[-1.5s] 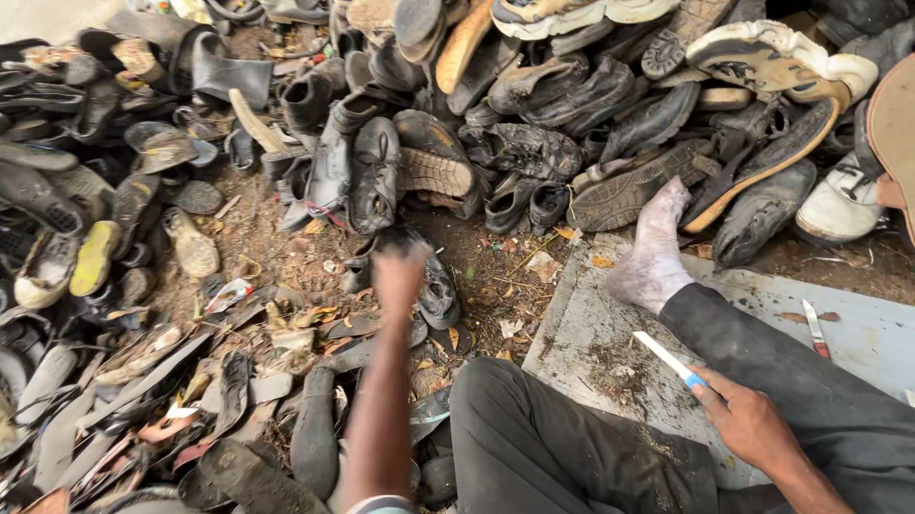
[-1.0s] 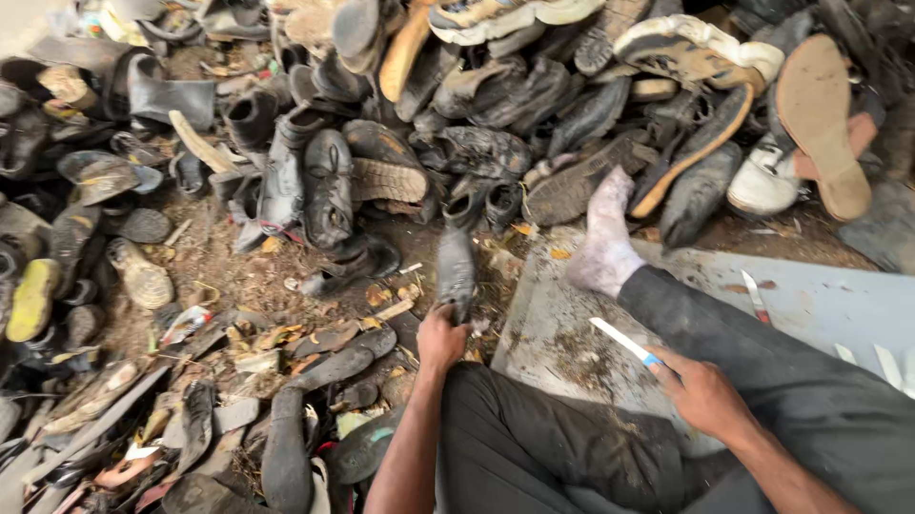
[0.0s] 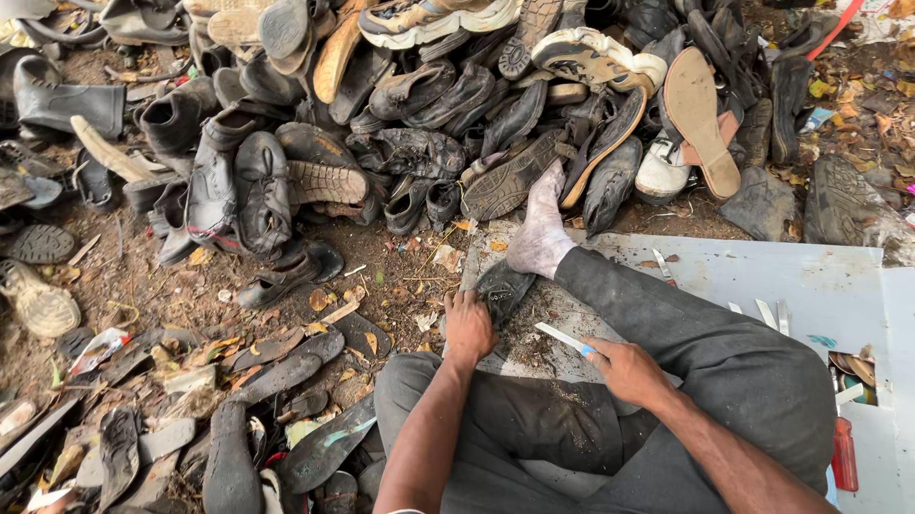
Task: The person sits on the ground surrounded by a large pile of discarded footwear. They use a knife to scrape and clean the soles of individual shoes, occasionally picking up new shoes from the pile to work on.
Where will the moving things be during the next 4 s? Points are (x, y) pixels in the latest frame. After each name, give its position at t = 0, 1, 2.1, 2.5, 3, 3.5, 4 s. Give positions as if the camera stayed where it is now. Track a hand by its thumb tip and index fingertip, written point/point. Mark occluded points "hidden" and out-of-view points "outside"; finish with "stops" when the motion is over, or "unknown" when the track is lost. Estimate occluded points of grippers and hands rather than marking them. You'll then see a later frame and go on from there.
blue-handled knife: (570, 341) hidden (500, 318) (510, 338) (523, 348) (548, 366) (557, 358)
black lace-up shoe: (499, 293) (498, 284) (503, 287) (508, 289) (517, 294) (531, 296) (540, 302)
left hand: (491, 322)/(480, 308) (492, 325)/(487, 308) (493, 307)/(486, 310) (499, 310)/(492, 309) (517, 313)/(514, 314) (532, 315)/(531, 314) (536, 310)/(537, 306)
right hand: (587, 353)/(582, 337) (516, 320)/(514, 321) (508, 329)/(510, 333) (513, 347)/(507, 357) (525, 360)/(523, 373) (551, 365)/(551, 380) (554, 373)/(555, 387)

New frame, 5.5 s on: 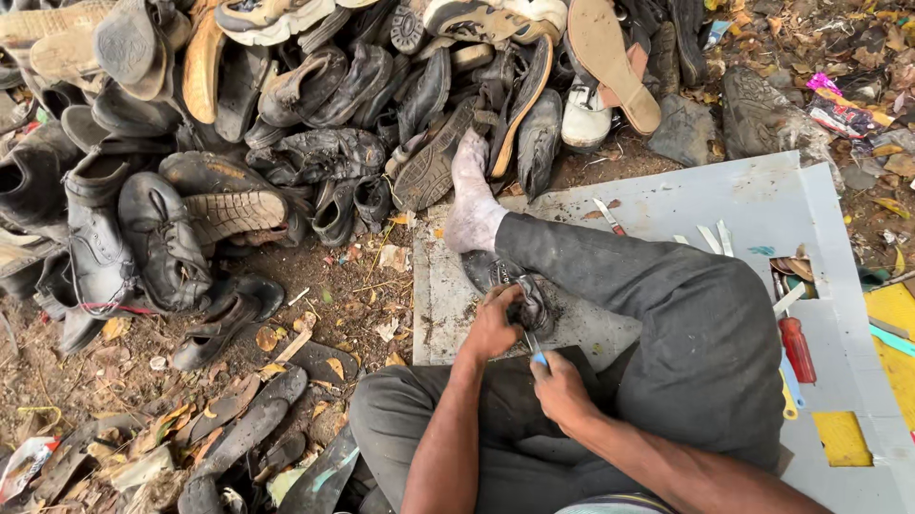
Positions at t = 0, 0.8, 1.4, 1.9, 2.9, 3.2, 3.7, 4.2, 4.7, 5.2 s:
blue-handled knife: (535, 350) (529, 311) (504, 316) (483, 302) (505, 300) (496, 298) (488, 344) (484, 350) (492, 353) (512, 324)
black lace-up shoe: (512, 290) (449, 299) (436, 301) (436, 295) (467, 278) (461, 281) (448, 282) (441, 282) (467, 272) (460, 277)
left hand: (517, 325)/(516, 287) (501, 293)/(496, 288) (481, 268)/(475, 268) (463, 269)/(456, 268) (487, 276)/(473, 268) (478, 273)/(473, 274) (460, 266)/(458, 261) (449, 255)/(441, 258) (489, 313)/(468, 309) (496, 293)/(489, 312)
right hand: (529, 357)/(528, 366) (535, 325)/(538, 329) (508, 313)/(510, 313) (490, 324)/(492, 322) (511, 311)/(509, 305) (503, 319)/(504, 317) (493, 348)/(494, 350) (491, 362)/(490, 370) (490, 353)/(494, 360) (511, 329)/(513, 337)

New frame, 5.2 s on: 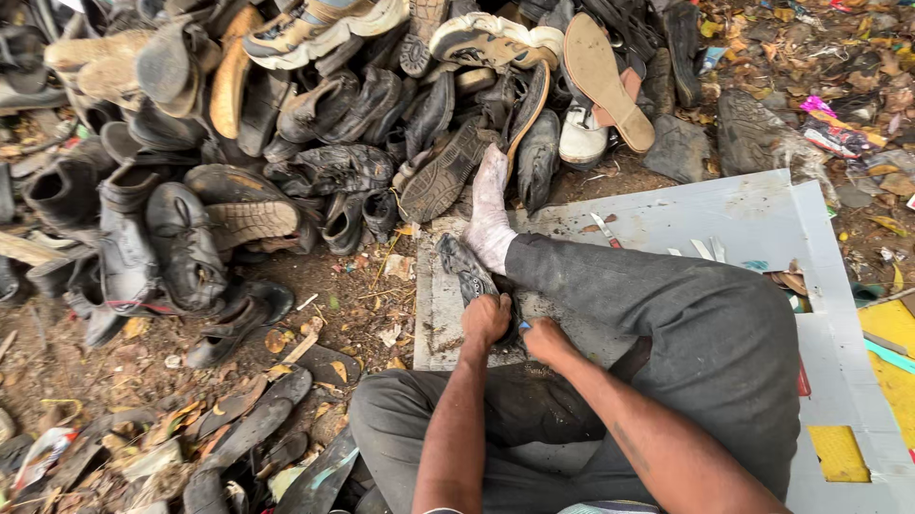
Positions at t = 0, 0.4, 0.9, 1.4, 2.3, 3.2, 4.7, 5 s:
blue-handled knife: (522, 324) (532, 336) (516, 324) (514, 334) (507, 272) hidden (518, 306) (506, 300)
black lace-up shoe: (473, 277) (478, 273) (485, 280) (482, 279) (470, 295) (463, 286) (468, 323) (461, 320)
left hand: (508, 294)/(500, 312) (504, 283)/(505, 303) (494, 276)/(496, 289) (480, 282)/(481, 294) (471, 282)/(447, 263) (471, 281)/(465, 277) (463, 313)/(458, 304) (458, 311)/(452, 299)
right hand: (521, 330)/(522, 337) (539, 342)/(542, 354) (517, 339)/(519, 350) (513, 333)/(518, 333) (517, 293)/(508, 274) (510, 287)/(495, 264) (538, 314)/(528, 312) (530, 304)/(509, 300)

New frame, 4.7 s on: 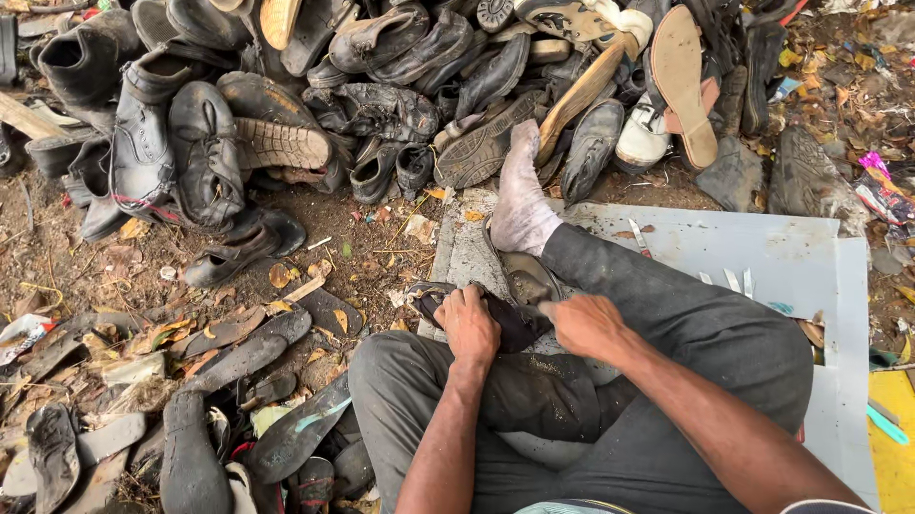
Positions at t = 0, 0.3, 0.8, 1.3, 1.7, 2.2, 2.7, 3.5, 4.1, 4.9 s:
blue-handled knife: (540, 307) (526, 299) (579, 345) (569, 307) (549, 306) (542, 294) (517, 332) (535, 275) (523, 322) (553, 262)
black lace-up shoe: (486, 316) (481, 311) (467, 309) (474, 305) (474, 302) (460, 310) hidden hidden hidden hidden
black rubber shoe sole: (529, 280) (529, 280) (529, 280) (529, 280) (529, 280) (529, 280) (529, 280) (529, 280) (529, 280) outside
left hand: (483, 304)/(480, 294) (478, 302)/(475, 288) (472, 296)/(467, 284) (542, 320)/(503, 291) (538, 310)/(498, 276) (472, 304)/(469, 282) (215, 414)/(201, 388) (387, 391)/(384, 373) (434, 398)/(437, 381) (62, 277)/(39, 296)
right hand: (560, 319)/(548, 315) (551, 307)/(529, 300) (598, 346)/(580, 337) (594, 326)/(585, 321) (566, 325)/(559, 310) (571, 313)/(562, 294) (533, 349)/(544, 342) (542, 311)/(552, 302) (543, 315)/(542, 312) (544, 286)/(561, 284)

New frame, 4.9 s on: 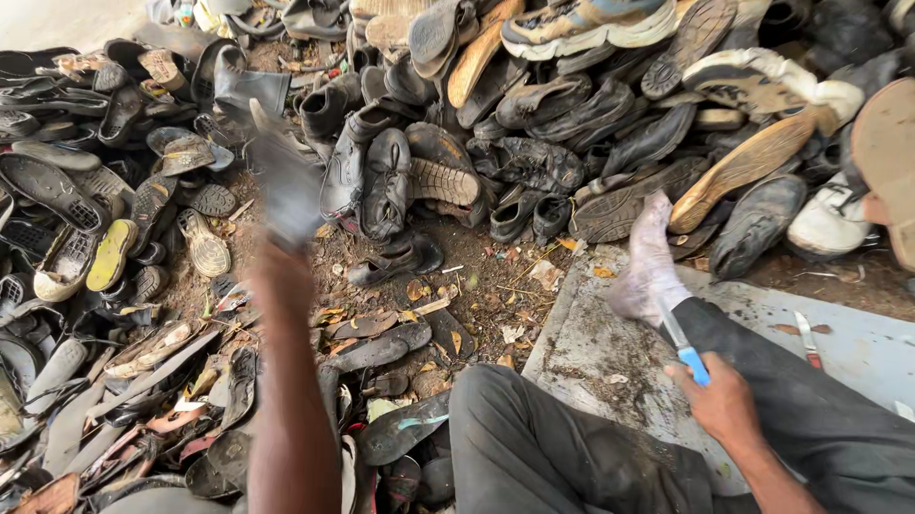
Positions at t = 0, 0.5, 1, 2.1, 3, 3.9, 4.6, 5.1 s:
blue-handled knife: (683, 347) (616, 352) (614, 344) (648, 373) hidden (679, 398) (694, 409) (666, 425)
small worn black strap shoe: (386, 263) (386, 263) (386, 263) (386, 263) (386, 263) (370, 287) (559, 320) (580, 327)
dark treaded sole piece: (423, 251) (420, 224) (492, 250) (627, 409) hidden hidden hidden hidden
left hand: (302, 243)/(286, 252) (445, 242)/(432, 241) (472, 251)/(468, 260) (539, 320)/(548, 330) (582, 337)/(575, 334) (420, 257)/(412, 261) (556, 346)/(549, 342) (575, 344)/(576, 339)
right hand: (666, 368)/(688, 372) (615, 367)/(634, 371) (612, 362)/(632, 365) (646, 417)/(662, 408) outside (684, 409)/(690, 404) (700, 431)/(706, 420) (676, 448)/(688, 440)

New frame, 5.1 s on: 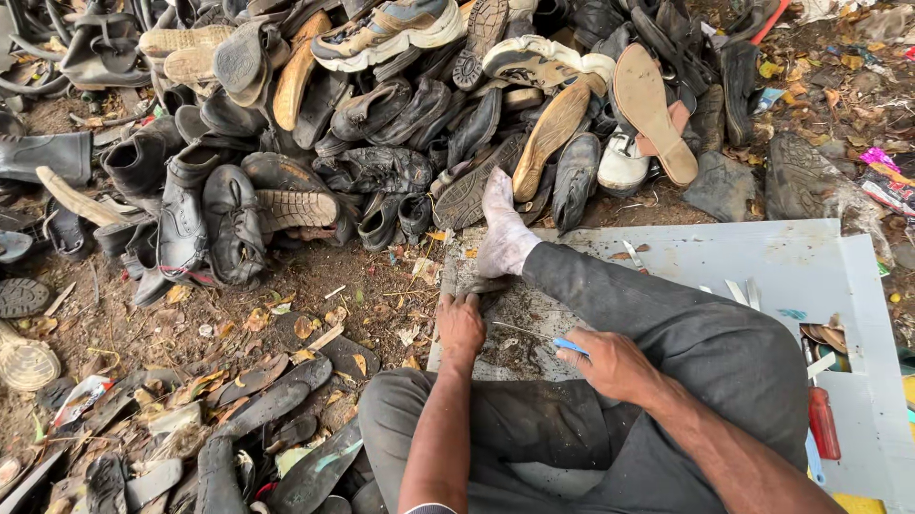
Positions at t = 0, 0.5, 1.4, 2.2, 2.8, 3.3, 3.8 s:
blue-handled knife: (550, 340) (518, 310) (495, 300) (502, 320) (495, 315) (496, 327) (492, 320)
small worn black strap shoe: (473, 290) (468, 283) (476, 270) (483, 274) (472, 273) (477, 282) (477, 279)
right hand: (562, 354)/(570, 344) (540, 331)/(534, 311) (517, 322)/(510, 299) (511, 331)/(510, 324) (504, 329)/(500, 320) (500, 328)/(502, 314) (499, 337)/(490, 331)

